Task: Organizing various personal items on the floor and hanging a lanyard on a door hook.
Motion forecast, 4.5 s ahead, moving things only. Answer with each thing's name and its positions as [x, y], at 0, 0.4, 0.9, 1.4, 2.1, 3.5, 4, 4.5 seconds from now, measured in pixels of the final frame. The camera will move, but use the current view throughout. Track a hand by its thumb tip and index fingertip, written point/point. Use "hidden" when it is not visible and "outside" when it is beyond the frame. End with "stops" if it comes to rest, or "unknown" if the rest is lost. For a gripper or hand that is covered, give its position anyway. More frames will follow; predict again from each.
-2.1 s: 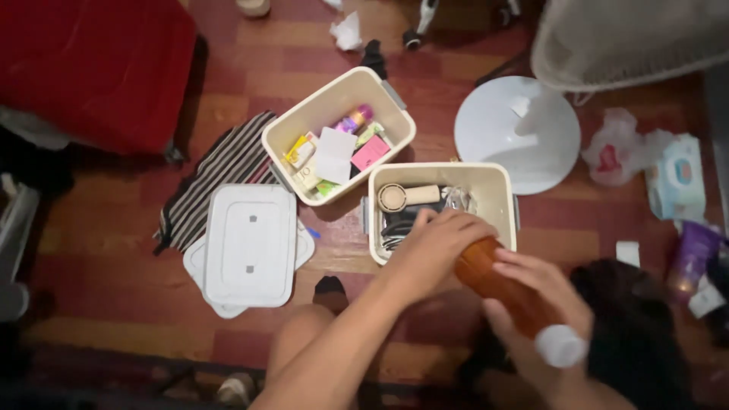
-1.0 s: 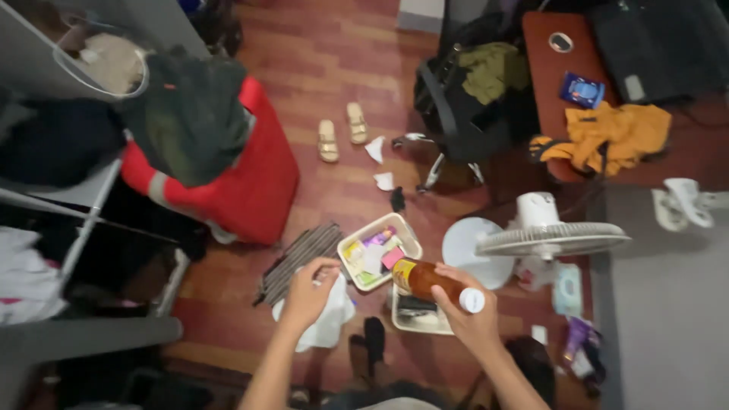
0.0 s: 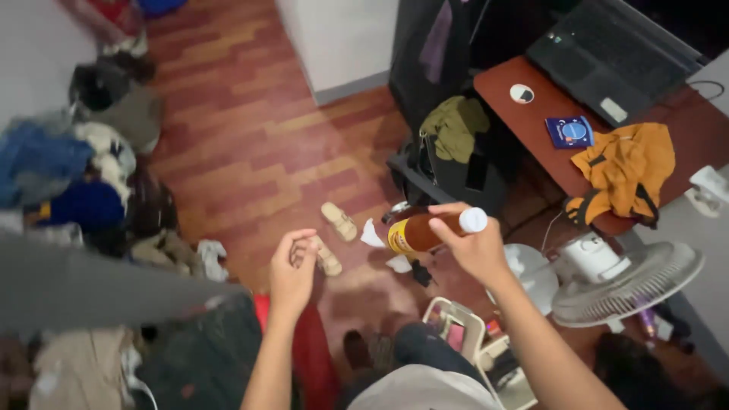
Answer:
sauce bottle with yellow label and white cap: [433, 230] [420, 140] outside outside outside hidden hidden outside
left hand: [315, 248]/[314, 237] [339, 158]/[340, 149] [357, 47]/[355, 15] outside outside outside outside outside
right hand: [433, 226]/[434, 215] [422, 127]/[424, 123] outside outside outside unknown

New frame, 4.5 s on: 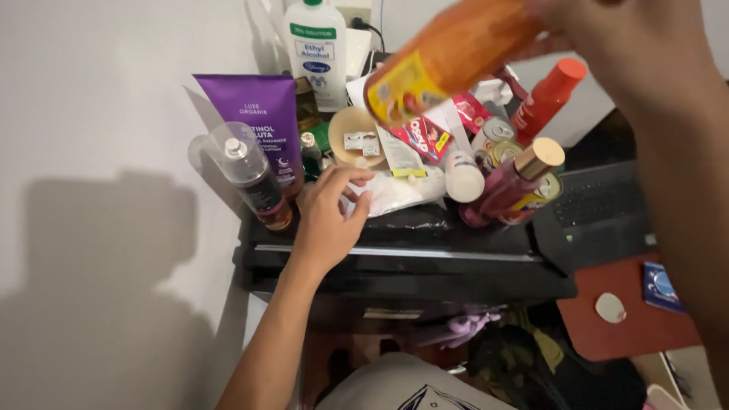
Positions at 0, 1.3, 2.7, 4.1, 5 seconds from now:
sauce bottle with yellow label and white cap: [461, 55] [700, 294] outside hidden outside
left hand: [369, 195]/[370, 177] [494, 291]/[496, 248] outside unknown
right hand: [534, 7]/outside outside outside unknown

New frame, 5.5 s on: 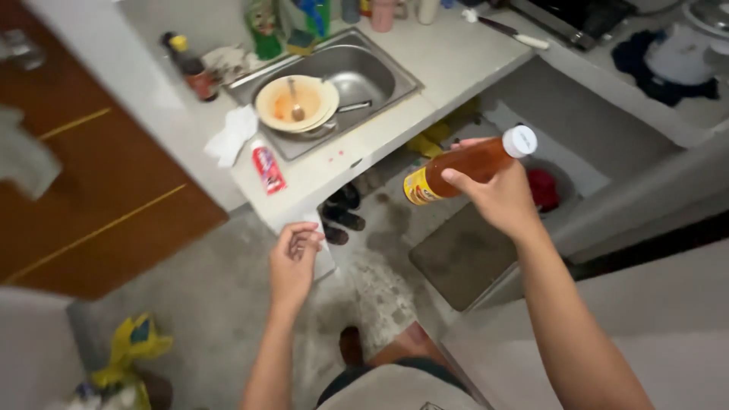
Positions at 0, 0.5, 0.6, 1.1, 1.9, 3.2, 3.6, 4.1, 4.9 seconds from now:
sauce bottle with yellow label and white cap: [465, 169] [464, 60] [457, 38] [431, 4] [425, 7] hidden hidden hidden hidden
left hand: [316, 234]/[315, 227] [352, 113]/[352, 106] [360, 98]/[360, 91] [383, 50]/[382, 37] [415, 29]/[417, 17] [602, 359]/[660, 376] outside outside unknown
right hand: [449, 173]/[465, 146] [451, 56]/[470, 44] [445, 39]/[462, 26] [420, 4]/outside [438, 27]/[451, 19] outside outside unknown

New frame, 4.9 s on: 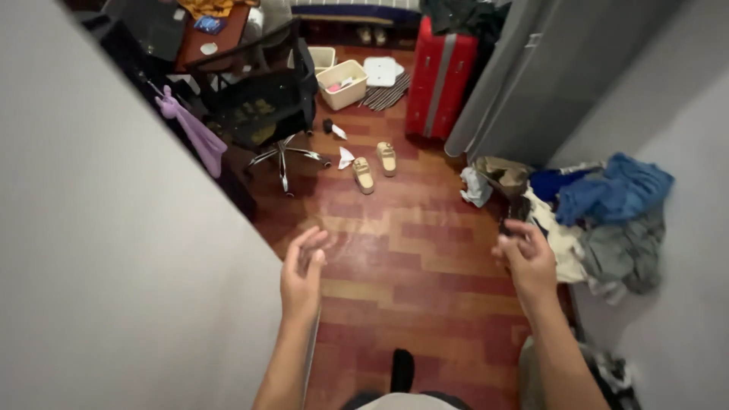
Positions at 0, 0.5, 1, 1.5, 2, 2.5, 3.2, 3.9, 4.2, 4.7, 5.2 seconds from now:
left hand: [321, 253]/[318, 230] [313, 128]/[308, 117] [327, 30]/[323, 20] outside outside outside outside outside outside outside outside
right hand: [502, 238]/[506, 227] [432, 95]/[437, 86] [429, 13]/[426, 17] outside outside outside outside outside outside outside outside

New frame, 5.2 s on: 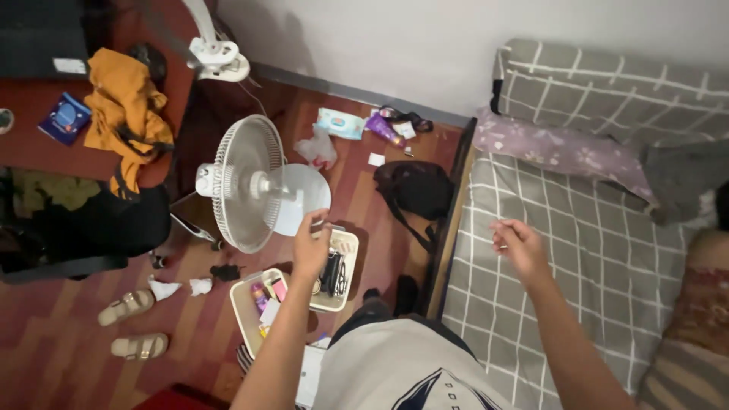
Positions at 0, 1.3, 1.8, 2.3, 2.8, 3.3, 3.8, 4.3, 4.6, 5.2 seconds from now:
light blue wet wipes pack: [339, 123] [339, 123] [339, 123] [338, 124] [351, 137] [363, 179] [327, 272] [290, 389] outside outside
purple lotion tube: [383, 128] [383, 128] [383, 128] [380, 128] [391, 140] [411, 172] [382, 243] [327, 308] [322, 352] [292, 370]
left hand: [328, 224]/[325, 212] [354, 125]/[351, 121] [355, 141]/[349, 140] [350, 141]/[352, 145] [350, 152]/[347, 152] [363, 199]/[365, 201] [339, 288]/[342, 287] [316, 388]/[319, 383] outside/[328, 408] [324, 397]/[325, 395]
right hand: [499, 224]/[490, 227] [406, 114]/[409, 119] [396, 137]/[401, 132] [382, 143]/[393, 134] [386, 144]/[390, 150] [406, 176]/[406, 185] [379, 249]/[383, 252] [333, 319]/[342, 311] [322, 363]/[334, 354] [306, 379]/[288, 368]

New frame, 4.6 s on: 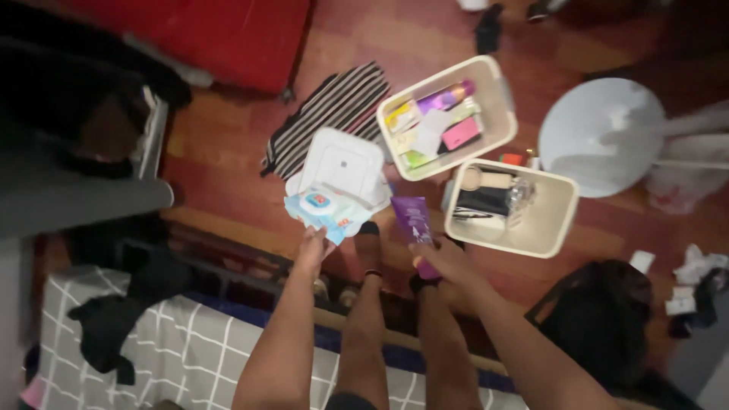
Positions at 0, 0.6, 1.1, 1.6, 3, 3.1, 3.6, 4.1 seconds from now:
light blue wet wipes pack: [326, 212] [308, 167] [310, 171] [340, 180] hidden hidden hidden hidden
purple lotion tube: [416, 233] [359, 158] [362, 154] [362, 154] hidden hidden hidden hidden
black lanyard with ID card: [704, 307] [704, 307] [704, 307] [704, 307] [704, 307] [704, 307] [704, 307] [668, 296]
crumpled white tissue: [696, 265] [696, 265] [696, 265] [696, 265] [696, 265] [696, 265] [696, 265] [644, 249]
left hand: [324, 227]/[325, 224] [322, 197]/[324, 196] [335, 204]/[330, 201] [418, 223]/[419, 227] [655, 266]/[659, 260] [653, 270]/[660, 261] [653, 254]/[689, 262] [619, 245]/[637, 248]
right hand: [413, 247]/[417, 254] [355, 186]/[367, 156] [384, 209]/[389, 200] [481, 265]/[475, 266] [682, 343]/[698, 343] [678, 334]/[700, 334] [663, 296]/[708, 298] [653, 310]/[664, 312]

